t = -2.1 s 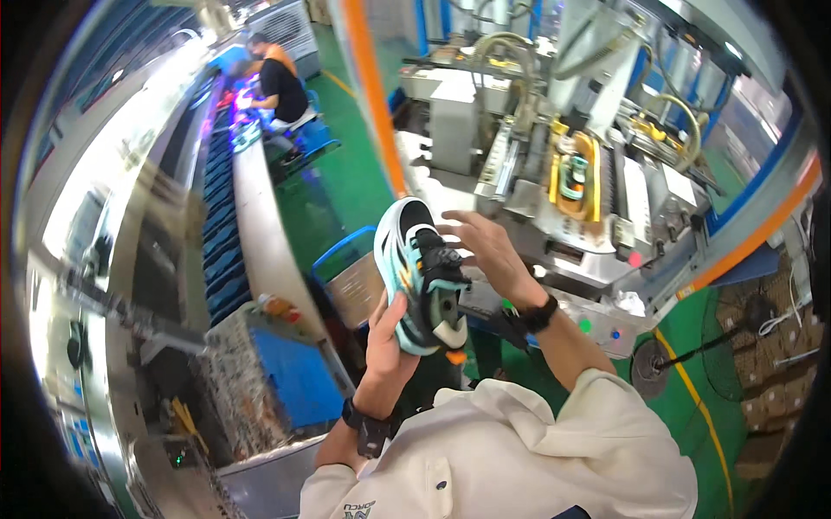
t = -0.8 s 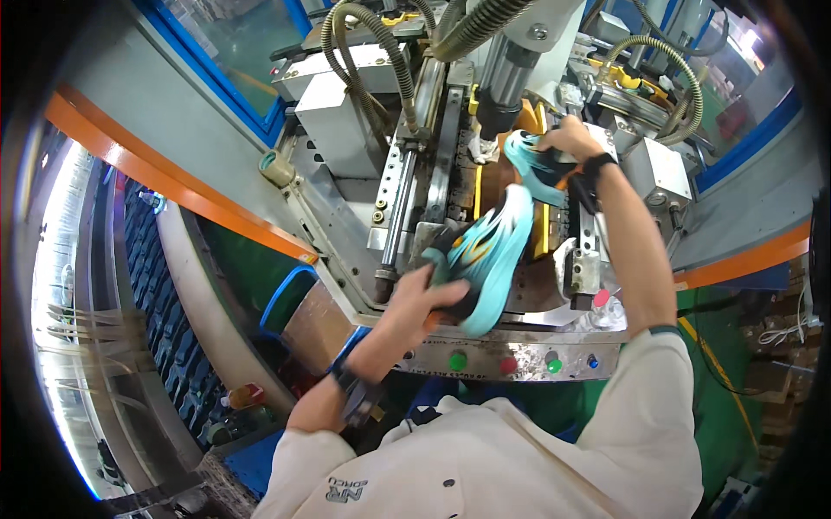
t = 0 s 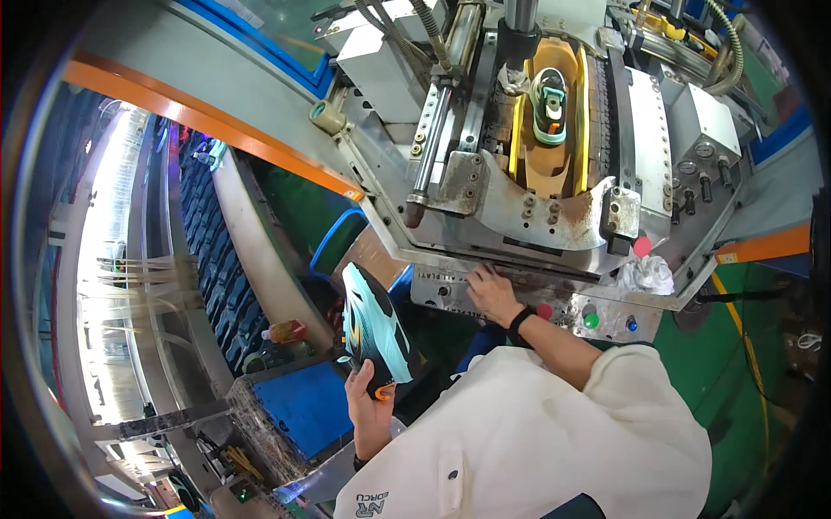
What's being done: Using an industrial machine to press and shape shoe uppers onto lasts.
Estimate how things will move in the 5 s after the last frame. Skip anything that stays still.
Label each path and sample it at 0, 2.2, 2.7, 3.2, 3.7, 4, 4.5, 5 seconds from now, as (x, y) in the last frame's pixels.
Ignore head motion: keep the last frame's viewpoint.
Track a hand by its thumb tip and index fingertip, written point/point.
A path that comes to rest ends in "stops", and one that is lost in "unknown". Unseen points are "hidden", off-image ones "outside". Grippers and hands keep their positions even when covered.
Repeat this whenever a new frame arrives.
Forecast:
black and turquoise sneaker: (373, 331) (406, 488) (386, 501) (392, 503) stops
black and turquoise sneaker: hidden (166, 448) (166, 448) (162, 479) (287, 415) (589, 264) (723, 267) (614, 126)
black and turquoise sneaker: hidden hidden hidden hidden (586, 122) (586, 122) (584, 108) (546, 217)
left hand: (364, 364)/(369, 360) (406, 481)/(407, 484) (401, 496)/(403, 502) (298, 508)/(292, 480) (282, 446)/(298, 412) (565, 304)/(535, 246) (594, 133)/(567, 116) (521, 246)/(520, 228)
right hand: (472, 288)/(472, 280) (220, 261)/(218, 247) (163, 450)/(167, 466) (145, 485)/(133, 474) (283, 402)/(285, 349) (599, 288)/(614, 244) (725, 293)/(744, 271) (618, 109)/(632, 106)

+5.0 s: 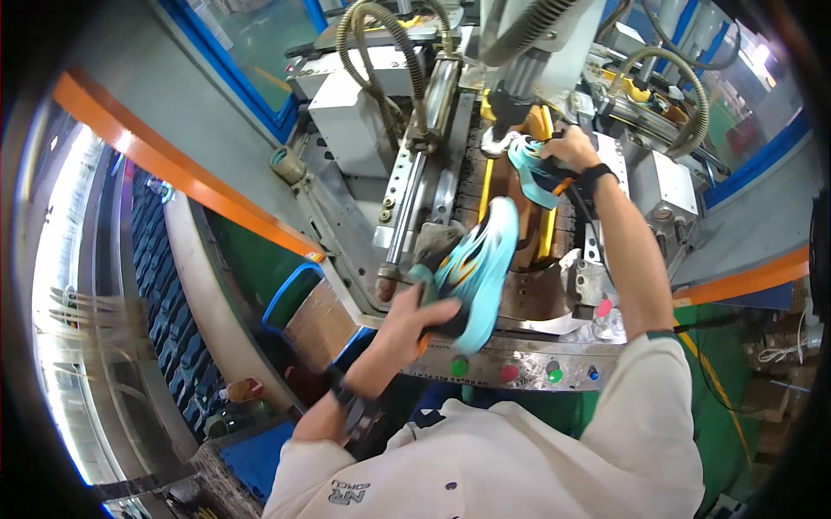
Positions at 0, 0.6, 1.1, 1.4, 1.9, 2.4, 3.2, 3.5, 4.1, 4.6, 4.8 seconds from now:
black and turquoise sneaker: (538, 169) (507, 184) (507, 184) hidden hidden hidden hidden hidden hidden hidden hidden
black and turquoise sneaker: (473, 275) (357, 452) (381, 511) outside outside stops
black and turquoise sneaker: hidden hidden hidden hidden hidden outside outside (358, 452) (642, 315) (680, 270) (629, 206)
black and turquoise sneaker: hidden hidden hidden hidden hidden hidden hidden hidden (585, 213) (549, 199) (557, 255)
left hand: (451, 305)/(449, 286) (376, 468)/(368, 456) (391, 512)/(393, 508) outside outside outside outside (335, 489)/(364, 459) (584, 241)/(567, 237) (556, 206)/(543, 202) (535, 265)/(534, 262)
right hand: (541, 152)/(555, 145) (452, 318)/(446, 312) (419, 323)/(414, 317) (201, 421)/(192, 419) unknown

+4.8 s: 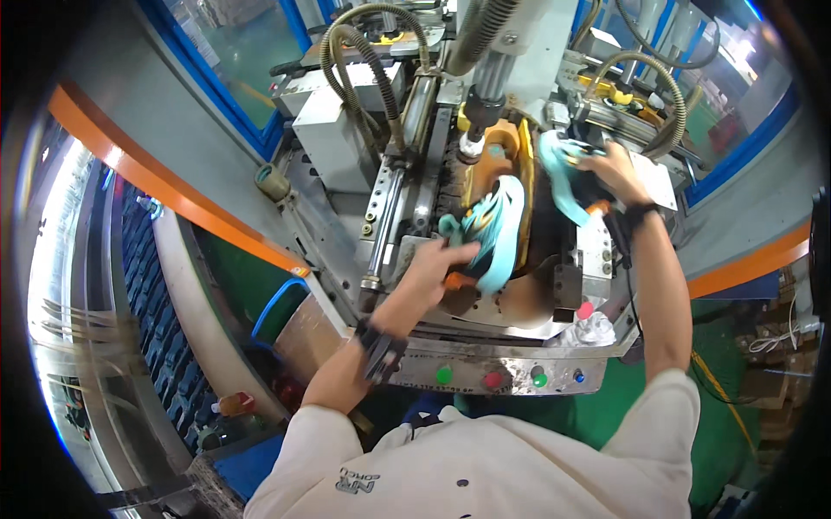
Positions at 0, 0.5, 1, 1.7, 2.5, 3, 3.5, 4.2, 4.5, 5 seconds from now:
black and turquoise sneaker: (574, 175) (483, 164) (497, 181) hidden hidden hidden hidden hidden hidden hidden
black and turquoise sneaker: (488, 234) (300, 415) (356, 476) outside outside stops
black and turquoise sneaker: hidden hidden hidden hidden hidden hidden (255, 505) (643, 318) (674, 333) (553, 193)
black and turquoise sneaker: hidden hidden hidden hidden hidden hidden hidden (552, 200) (534, 178) (479, 321)
left hand: (468, 247)/(470, 244) (304, 443)/(303, 428) (385, 488)/(361, 479) outside outside outside outside/(258, 489) (554, 225)/(524, 216) (540, 201)/(516, 183) (451, 352)/(446, 324)
right hand: (578, 164)/(591, 155) (479, 169)/(494, 150) (420, 343)/(414, 338) (152, 504)/(144, 511) unknown

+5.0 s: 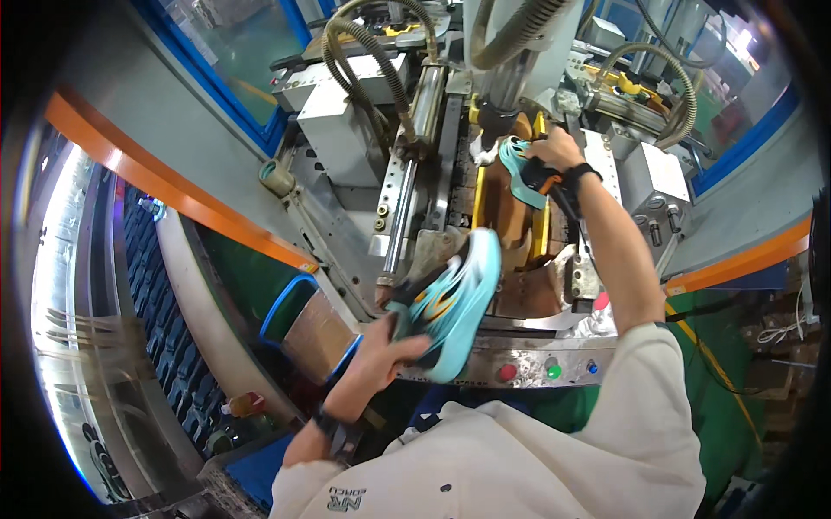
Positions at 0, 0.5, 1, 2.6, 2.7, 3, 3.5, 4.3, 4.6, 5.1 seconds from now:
black and turquoise sneaker: hidden hidden hidden hidden hidden hidden hidden hidden (582, 329) (562, 186)
black and turquoise sneaker: (449, 305) (323, 412) (355, 416) outside outside outside outside stops
black and turquoise sneaker: hidden hidden hidden hidden hidden hidden (122, 488) outside (411, 408) (654, 296)
left hand: (426, 339)/(421, 311) (322, 436)/(317, 428) (349, 443)/(343, 430) outside/(362, 517) outside/(358, 518) outside outside outside/(257, 504) (405, 433)/(396, 382) (561, 199)/(527, 184)
right hand: (536, 152)/(550, 146) (476, 246)/(484, 222) (434, 343)/(435, 339) (136, 259)/(118, 253) (105, 331)/(90, 323) unknown

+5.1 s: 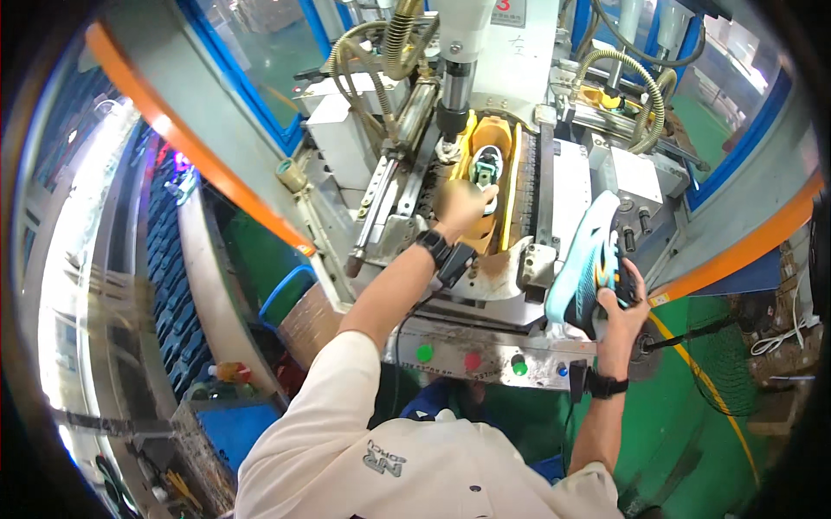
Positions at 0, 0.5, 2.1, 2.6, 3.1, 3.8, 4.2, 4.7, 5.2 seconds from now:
black and turquoise sneaker: (486, 175) (474, 192) outside outside outside hidden hidden hidden hidden
black and turquoise sneaker: hidden hidden hidden hidden hidden hidden (629, 284) (569, 202) (550, 209)
black and turquoise sneaker: (592, 266) (574, 178) hidden hidden hidden hidden hidden hidden hidden
black and turquoise sneaker: hidden hidden hidden hidden (129, 498) (220, 502) (447, 356) (644, 297) (650, 229)
left hand: (496, 191)/(469, 185) (483, 206)/(485, 205) outside outside outside (216, 499)/(234, 473) (439, 388)/(414, 340) (577, 223)/(550, 209) (547, 220)/(545, 220)
right hand: (603, 289)/(621, 260) (585, 172)/(593, 166) (174, 389)/(169, 386) unknown

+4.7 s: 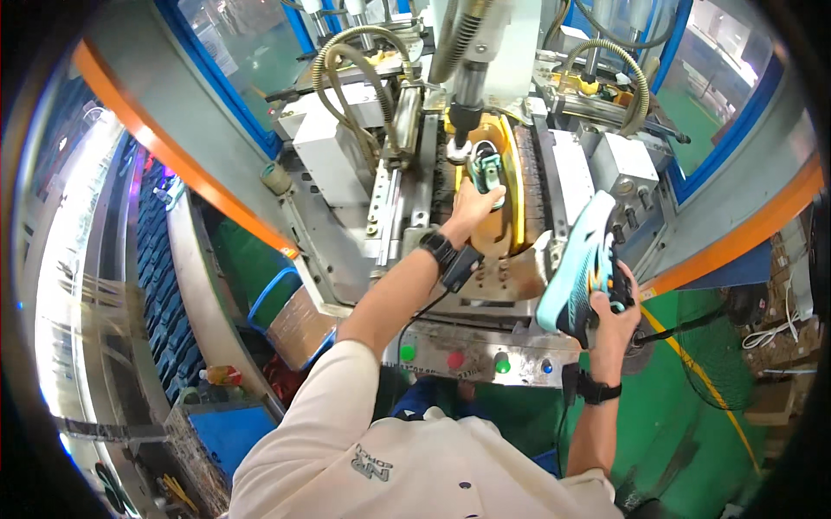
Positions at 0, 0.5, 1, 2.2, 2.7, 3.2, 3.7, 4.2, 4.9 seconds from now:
black and turquoise sneaker: (486, 173) (457, 183) (242, 314) outside outside outside outside hidden hidden
black and turquoise sneaker: (584, 270) (587, 190) (480, 167) hidden hidden hidden hidden hidden hidden
black and turquoise sneaker: hidden hidden hidden hidden hidden hidden hidden (227, 418) (606, 289)
left hand: (506, 196)/(479, 185) (468, 197)/(469, 197) (257, 371)/(257, 355) outside outside outside outside/(270, 517) (214, 463)/(210, 428) (521, 196)/(499, 194)
right hand: (599, 294)/(618, 266) (599, 185)/(607, 177) (475, 157)/(494, 149) (135, 414)/(130, 416) unknown

